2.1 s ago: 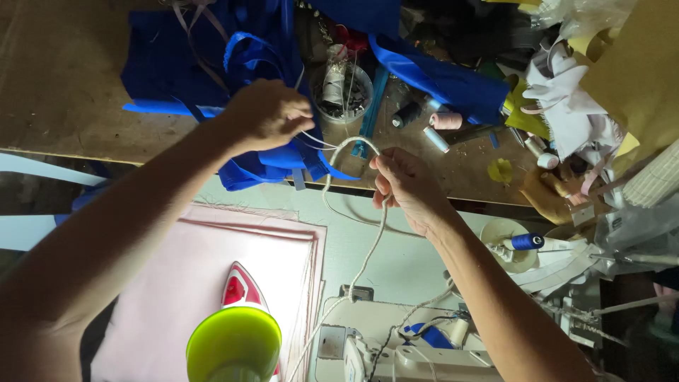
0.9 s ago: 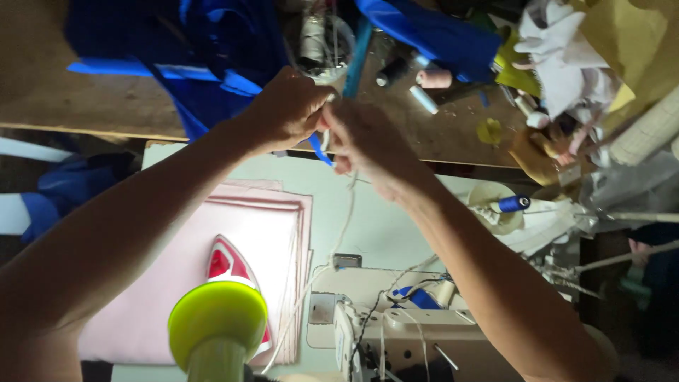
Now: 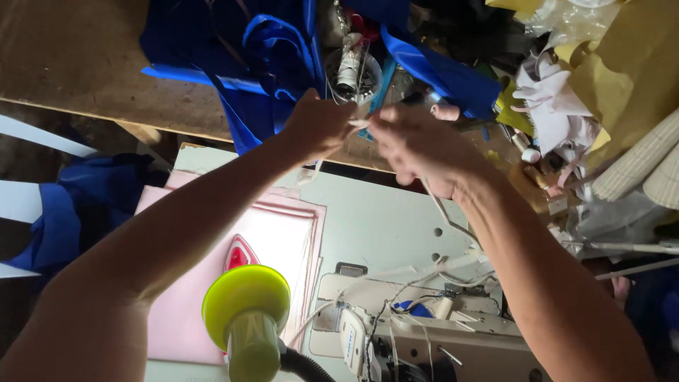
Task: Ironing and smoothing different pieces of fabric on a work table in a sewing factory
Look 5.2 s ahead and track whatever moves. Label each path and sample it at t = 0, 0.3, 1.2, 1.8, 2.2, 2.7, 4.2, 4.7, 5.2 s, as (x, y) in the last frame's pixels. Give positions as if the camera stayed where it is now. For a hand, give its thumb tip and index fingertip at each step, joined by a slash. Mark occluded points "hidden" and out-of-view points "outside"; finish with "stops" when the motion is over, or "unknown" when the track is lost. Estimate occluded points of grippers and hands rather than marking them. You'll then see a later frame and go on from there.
white power cord: (435, 202) (441, 174) (394, 171) (351, 214) (369, 197) (412, 207) (393, 198) (391, 206) (395, 203)
left hand: (360, 132)/(358, 119) (331, 141)/(332, 136) (360, 18)/(395, 45) (398, 88)/(404, 121) (405, 131)/(400, 158) (479, 212)/(446, 207) (566, 302)/(562, 300) (523, 289)/(522, 288) (523, 289)/(519, 292)
right hand: (368, 116)/(368, 130) (518, 10)/(483, 8) (448, 235)/(424, 243) (451, 112)/(471, 59) (422, 116)/(438, 116) (640, 234)/(635, 246) (554, 310)/(558, 307) (537, 306)/(543, 306) (544, 304)/(550, 306)

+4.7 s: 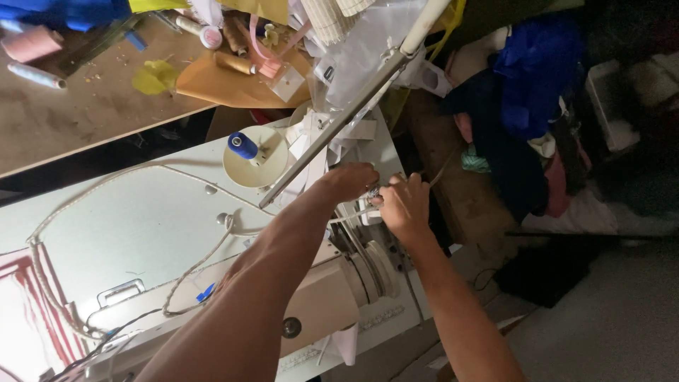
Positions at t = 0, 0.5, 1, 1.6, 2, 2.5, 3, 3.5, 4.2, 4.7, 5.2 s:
white power cord: (186, 176) (184, 172) (189, 171) (179, 159) (176, 146) (88, 191) outside stops
folded pink fabric: (32, 318) (32, 318) (32, 318) (32, 318) (32, 318) (32, 318) (32, 318) (32, 318) (32, 318) (32, 318) (4, 332)
left hand: (368, 187)/(366, 187) (367, 187)/(364, 193) (366, 183)/(370, 185) (362, 181)/(366, 179) (360, 202)/(355, 197) outside outside outside outside outside outside
right hand: (377, 201)/(384, 197) (374, 198)/(382, 197) (408, 189)/(404, 177) (373, 190)/(380, 195) (368, 197)/(379, 194) (398, 195)/(410, 181) unknown

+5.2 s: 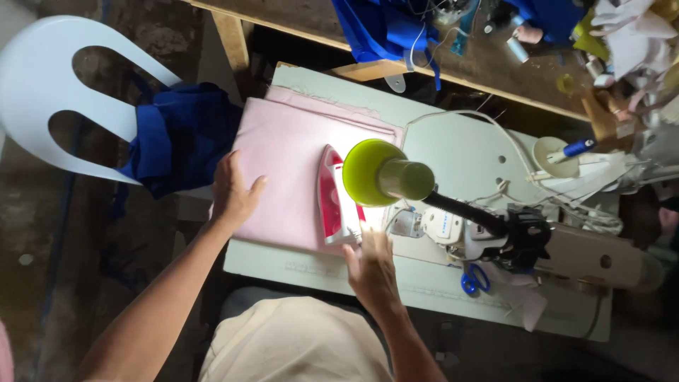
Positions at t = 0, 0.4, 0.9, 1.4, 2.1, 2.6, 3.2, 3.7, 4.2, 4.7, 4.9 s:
red and white iron: (337, 198) (334, 193) (334, 220) (335, 209) (326, 204) (331, 209) (333, 214) (334, 212) (332, 208) (339, 205) (339, 191)
folded pink fabric: (302, 168) (313, 163) (322, 174) (317, 164) (304, 150) stops
left hand: (266, 175)/(241, 148) (258, 189)/(237, 183) (261, 166)/(248, 136) (292, 205)/(294, 168) (215, 182)/(215, 152) (217, 148)/(226, 121) (211, 169)/(215, 164) (171, 185)/(172, 183) (161, 195)/(160, 192) (170, 188)/(168, 186) (179, 179)/(180, 177)
right hand: (346, 245)/(355, 234) (338, 212)/(348, 212) (336, 230)/(353, 230) (337, 205)/(357, 208) (334, 203)/(346, 208) (343, 204)/(357, 211) (349, 206)/(354, 217) (351, 205)/(357, 219) (347, 202)/(353, 207) (355, 201)/(363, 205) (359, 190)/(359, 197)

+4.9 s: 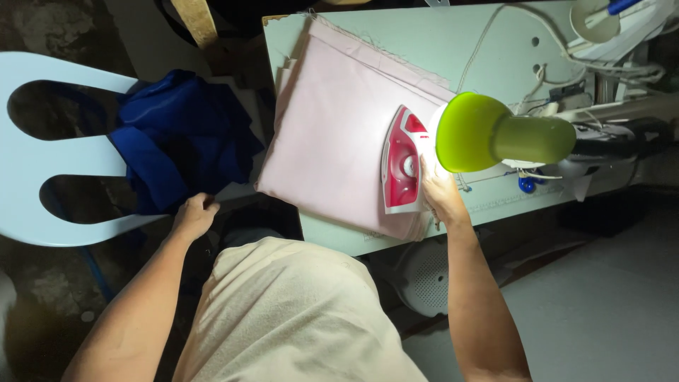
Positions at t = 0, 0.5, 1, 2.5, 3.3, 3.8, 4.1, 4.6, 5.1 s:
red and white iron: (406, 162) (408, 166) (407, 169) (401, 171) (416, 228) (411, 205) (409, 162) (407, 162) (404, 158)
left hand: (215, 203)/(211, 199) (201, 226)/(195, 223) (214, 218)/(208, 215) (250, 168)/(249, 164) (404, 183)/(408, 159) (377, 181)/(381, 149) (280, 166)/(262, 136) (288, 159)/(270, 129) (282, 151)/(263, 123)
right hand: (429, 154)/(421, 156) (429, 162)/(423, 165) (419, 155)/(410, 140) (419, 170)/(411, 172) (442, 229)/(430, 236) (431, 206)/(423, 213) (425, 152)/(415, 152) (427, 157)/(427, 151) (423, 149)/(429, 147)

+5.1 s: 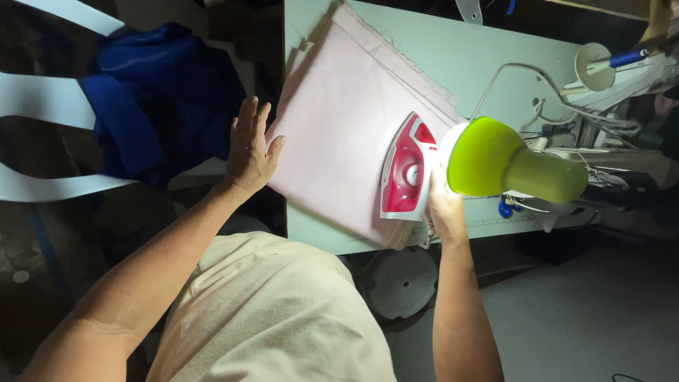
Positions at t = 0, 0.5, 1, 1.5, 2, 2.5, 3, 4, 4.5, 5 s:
red and white iron: (408, 170) (407, 173) (409, 172) (389, 186) (380, 184) (382, 184) (381, 186) (386, 191) (393, 164) (407, 247)
left hand: (284, 138)/(269, 105) (279, 136)/(266, 106) (283, 132)/(270, 104) (289, 144)/(277, 130) (286, 144)/(275, 130) (286, 143)/(277, 130) (287, 143)/(278, 132) (273, 147)/(258, 141) (347, 145)/(343, 106) (390, 182)/(404, 156)
right hand: (431, 165)/(434, 163) (427, 171)/(423, 178) (430, 170)/(426, 178) (413, 189)/(404, 187) (395, 186)/(392, 175) (397, 187)/(392, 181) (400, 185)/(398, 167) (402, 194)/(401, 182) (404, 169)/(402, 150) (425, 244)/(419, 242)

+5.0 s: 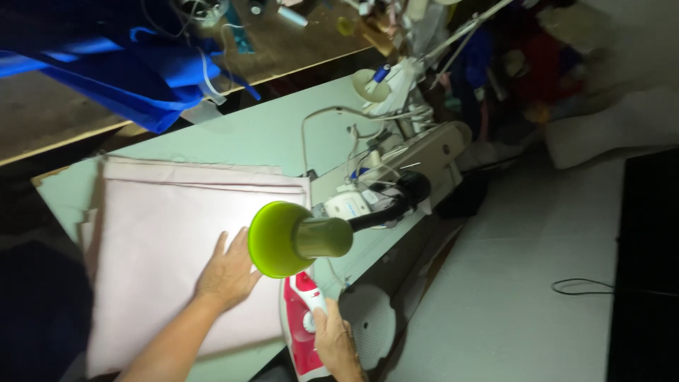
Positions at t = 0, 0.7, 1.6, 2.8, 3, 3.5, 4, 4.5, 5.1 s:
red and white iron: (306, 324) (262, 249) (287, 315) (272, 301) (252, 268) (269, 284) (312, 340) (265, 262) (286, 266)
dark blue fabric piece: (37, 302) (37, 302) (37, 302) (37, 302) (37, 302) (37, 302) (37, 302) (37, 302) outside
left hand: (262, 271)/(261, 240) (177, 284)/(148, 255) (269, 268)/(261, 239) (178, 287)/(152, 257) (110, 312)/(69, 293) (132, 293)/(100, 285) (270, 288)/(265, 254) (26, 354)/outside outside
right hand: (317, 310)/(317, 308) (269, 247)/(274, 234) (296, 298)/(294, 285) (273, 292)/(284, 294) (261, 263)/(260, 258) (274, 269)/(278, 269) (317, 318)/(324, 327) (275, 249)/(277, 248) (287, 243)/(305, 259)

